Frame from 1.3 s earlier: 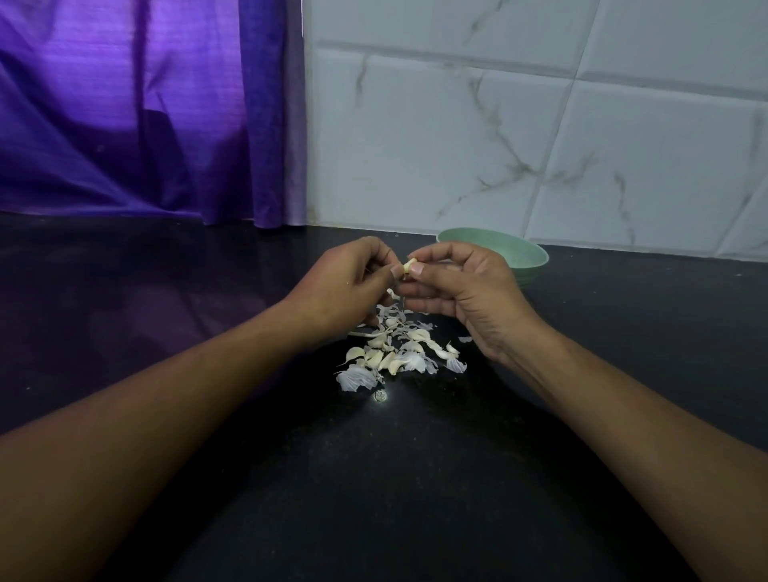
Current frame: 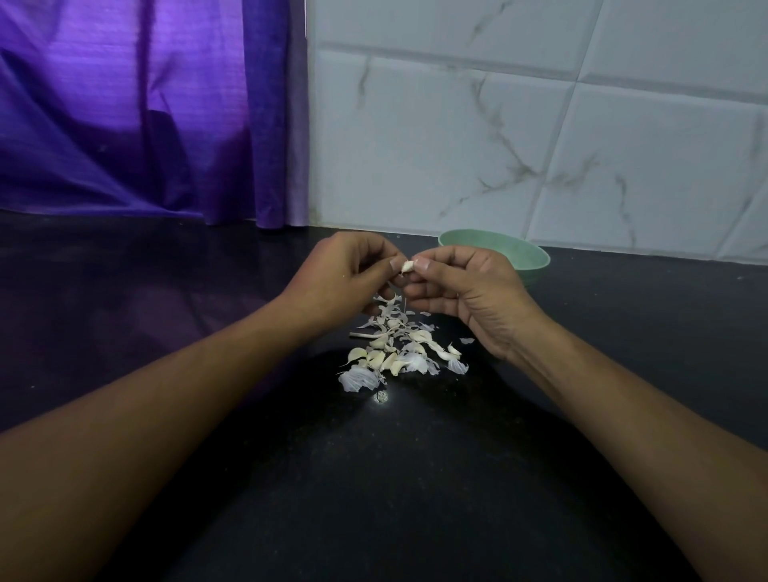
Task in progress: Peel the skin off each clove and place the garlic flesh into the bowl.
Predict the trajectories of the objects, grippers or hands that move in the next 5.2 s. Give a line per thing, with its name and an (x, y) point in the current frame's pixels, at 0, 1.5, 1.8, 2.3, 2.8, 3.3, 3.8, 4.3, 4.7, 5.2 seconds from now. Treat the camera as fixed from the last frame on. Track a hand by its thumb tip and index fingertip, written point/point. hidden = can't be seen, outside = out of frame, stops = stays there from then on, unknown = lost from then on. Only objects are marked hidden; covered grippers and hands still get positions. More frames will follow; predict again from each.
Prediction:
left hand: (394, 261)/(401, 273) (405, 273)/(396, 288) (401, 272)/(399, 285) (384, 260)/(384, 274) (391, 277)/(373, 280) (403, 261)/(400, 278) (397, 268)/(396, 281) (380, 280)/(389, 281) (404, 273)/(397, 279) (403, 268)/(396, 272)
right hand: (418, 267)/(414, 267) (412, 278)/(405, 270) (414, 282)/(406, 271) (414, 284)/(402, 270) (424, 273)/(408, 263) (416, 271)/(411, 270) (412, 288)/(409, 277) (413, 287)/(413, 273) (408, 291)/(411, 282) (411, 286)/(412, 272)

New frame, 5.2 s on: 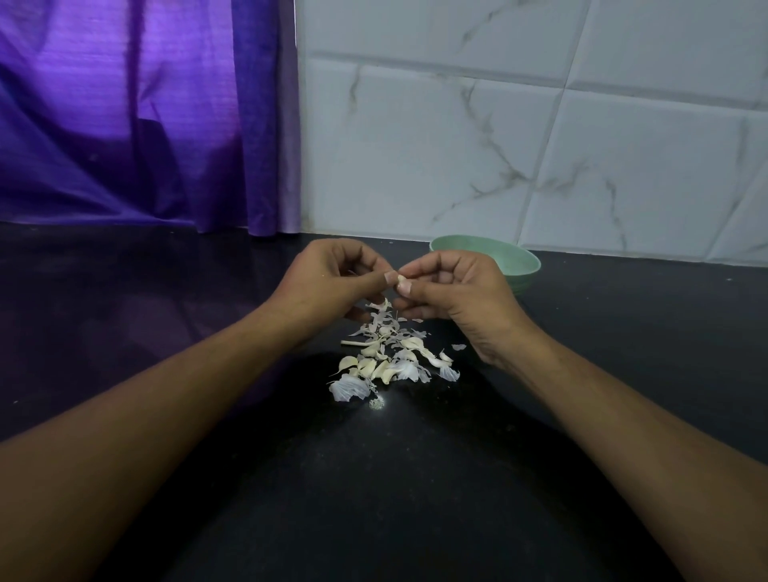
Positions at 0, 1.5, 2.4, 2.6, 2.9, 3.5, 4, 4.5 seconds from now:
garlic clove with a thin tail: hidden hidden hidden hidden (374, 355) (386, 326) (386, 304) (386, 299)
left hand: (393, 276)/(387, 279) (383, 267)/(391, 274) (391, 302)/(363, 311) (388, 347)/(371, 336) (375, 354)/(376, 342) (387, 317)/(379, 321) (384, 302)/(380, 300) (384, 295)/(384, 296)
right hand: (402, 293)/(403, 279) (436, 248)/(429, 239) (418, 267)/(415, 269) (394, 326)/(397, 330) (389, 345)/(393, 340) (391, 340)/(394, 325) (399, 304)/(394, 303) (395, 315)/(402, 319)

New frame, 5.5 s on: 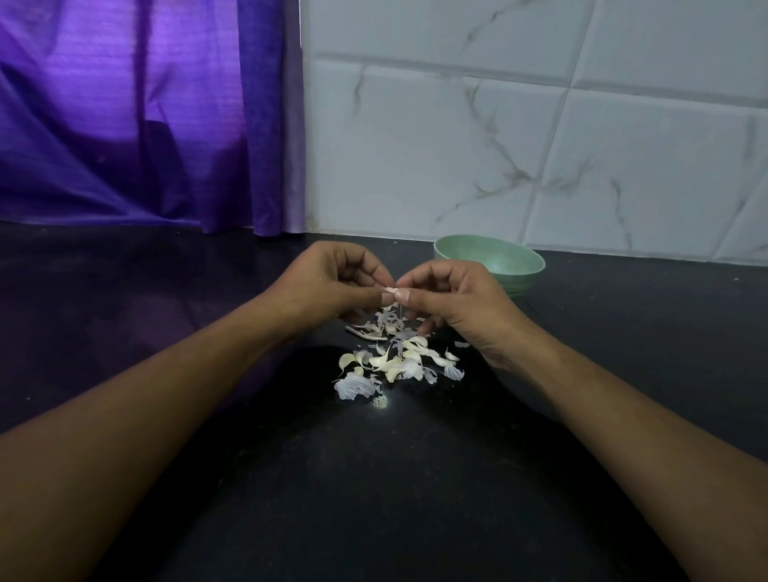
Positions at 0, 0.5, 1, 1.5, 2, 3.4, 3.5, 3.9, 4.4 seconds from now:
left hand: (391, 300)/(387, 288) (393, 285)/(385, 298) (391, 291)/(389, 305) (391, 293)/(383, 291) (395, 292)/(388, 297) (387, 293)/(387, 301) (387, 293)/(385, 302) (380, 294)/(378, 305) (387, 293)/(375, 299)

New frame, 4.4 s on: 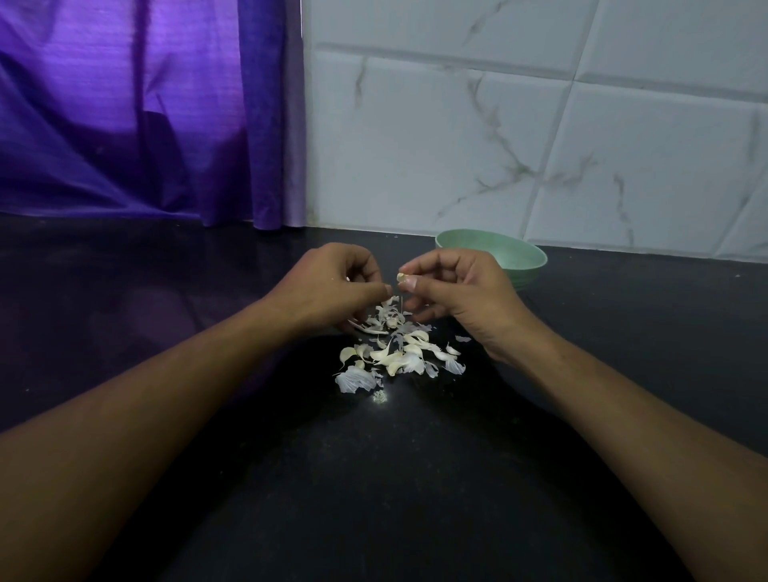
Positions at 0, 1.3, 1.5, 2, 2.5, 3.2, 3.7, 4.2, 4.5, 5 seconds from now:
garlic clove with a thin tail: (402, 278) (407, 280) (406, 279) (409, 283) (412, 286) (403, 274) (423, 271) (415, 275) (408, 274) (407, 273)
left hand: (388, 287)/(376, 292) (401, 282)/(397, 278) (399, 280)/(395, 279) (398, 278)/(400, 279) (404, 282)/(403, 284) (395, 269)/(392, 271) (366, 258)/(367, 268) (382, 281)/(381, 277) (404, 286)/(396, 287) (397, 281)/(394, 288)
right hand: (406, 286)/(404, 278) (410, 273)/(406, 278) (410, 273)/(404, 275) (411, 275)/(406, 286) (408, 275)/(406, 289) (405, 286)/(392, 279) (422, 279)/(416, 270) (412, 284)/(413, 278) (412, 277)/(409, 274) (414, 277)/(411, 271)

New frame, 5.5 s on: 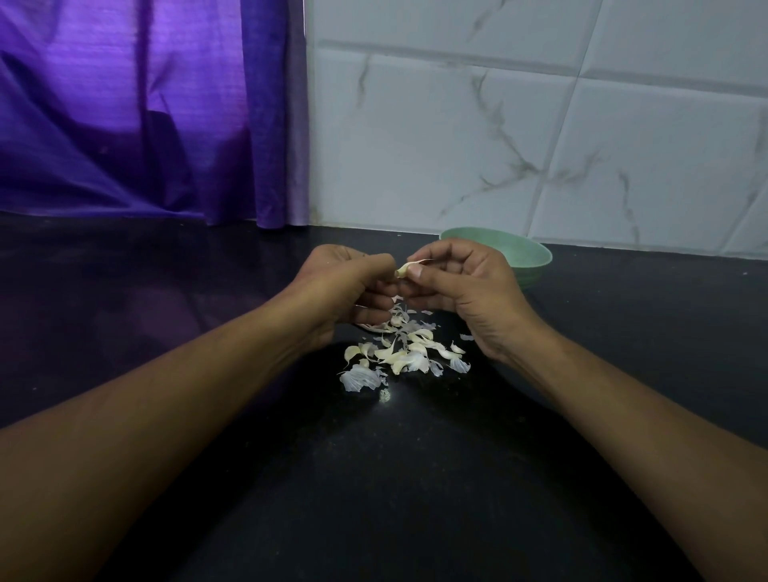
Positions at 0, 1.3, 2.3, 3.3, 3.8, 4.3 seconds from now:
garlic clove with a thin tail: (403, 270) (427, 245) (411, 268) (433, 241) (418, 264) (410, 273)
left hand: (392, 276)/(396, 285) (371, 266)/(377, 283) (398, 270)/(398, 277) (370, 269)/(368, 280) (386, 276)/(369, 275) (407, 268)/(399, 273)
right hand: (413, 274)/(414, 265) (425, 257)/(429, 247) (417, 273)/(416, 263) (439, 238)/(426, 235) (422, 269)/(419, 261) (412, 284)/(410, 272)

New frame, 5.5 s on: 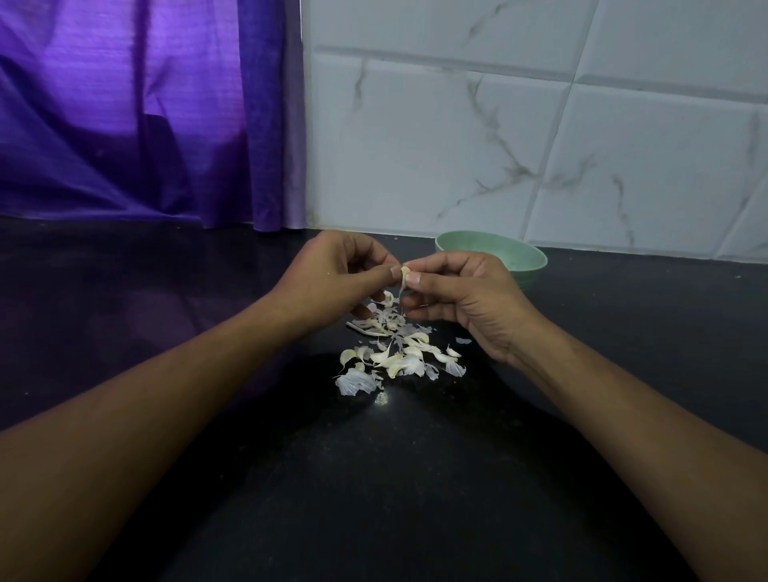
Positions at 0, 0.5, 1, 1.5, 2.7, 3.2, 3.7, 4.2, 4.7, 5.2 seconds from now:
garlic clove with a thin tail: (406, 275) (415, 257) (410, 267) (408, 271) (410, 274) (404, 278) (405, 266) (405, 268) (484, 230) hidden
left hand: (398, 272)/(394, 275) (392, 273)/(395, 283) (400, 274)/(404, 277) (398, 278)/(398, 283) (405, 277)/(401, 276) (397, 270)/(398, 279) (402, 259)/(400, 260) (399, 256)/(397, 258) (406, 255)/(365, 287) (373, 269)/(387, 290)
right hand: (409, 283)/(404, 276) (418, 266)/(414, 260) (412, 275)/(412, 272) (410, 277)/(403, 276) (410, 287)/(410, 276) (406, 289)/(407, 279) (411, 273)/(397, 270) (408, 268)/(403, 267) (486, 231)/(495, 232) (458, 234)/(457, 238)

